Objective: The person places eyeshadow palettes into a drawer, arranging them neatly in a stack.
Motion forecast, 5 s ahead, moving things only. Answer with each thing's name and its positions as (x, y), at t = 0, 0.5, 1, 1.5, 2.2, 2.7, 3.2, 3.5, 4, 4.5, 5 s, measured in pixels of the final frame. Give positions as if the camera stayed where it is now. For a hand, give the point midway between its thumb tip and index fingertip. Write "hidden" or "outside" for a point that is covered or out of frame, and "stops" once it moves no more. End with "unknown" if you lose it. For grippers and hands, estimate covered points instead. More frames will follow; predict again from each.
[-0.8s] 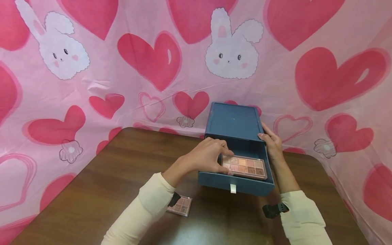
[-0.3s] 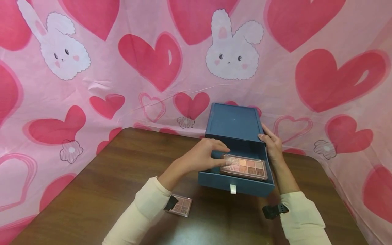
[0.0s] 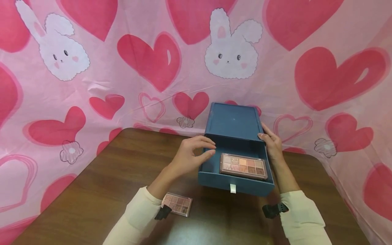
brown eyeshadow palette with lettering: (176, 204) (176, 204) (176, 204) (174, 204) (174, 205) (178, 201) (183, 198) (181, 194) (172, 185) (173, 171) (193, 158)
left hand: (215, 152) (192, 170) (176, 195) (167, 204) (166, 206) (168, 203) (173, 198) (170, 195) (161, 186) (161, 172) (182, 159)

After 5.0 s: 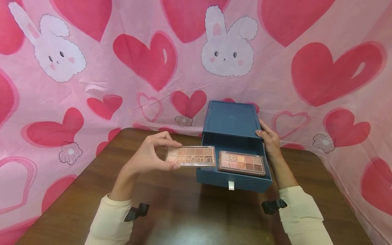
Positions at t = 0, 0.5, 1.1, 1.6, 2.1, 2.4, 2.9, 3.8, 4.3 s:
brown eyeshadow palette with lettering: (190, 157) (225, 159) (243, 163) (243, 164) (243, 164) (243, 164) (243, 164) (243, 164) (242, 155)
blue drawer with white pull tab: (234, 168) (234, 168) (234, 168) (234, 168) (234, 168) (234, 168) (234, 168) (234, 168) (233, 160)
left hand: (180, 157) (216, 158) (235, 162) (235, 164) (223, 158) (220, 180) (231, 211) (238, 188) (236, 178)

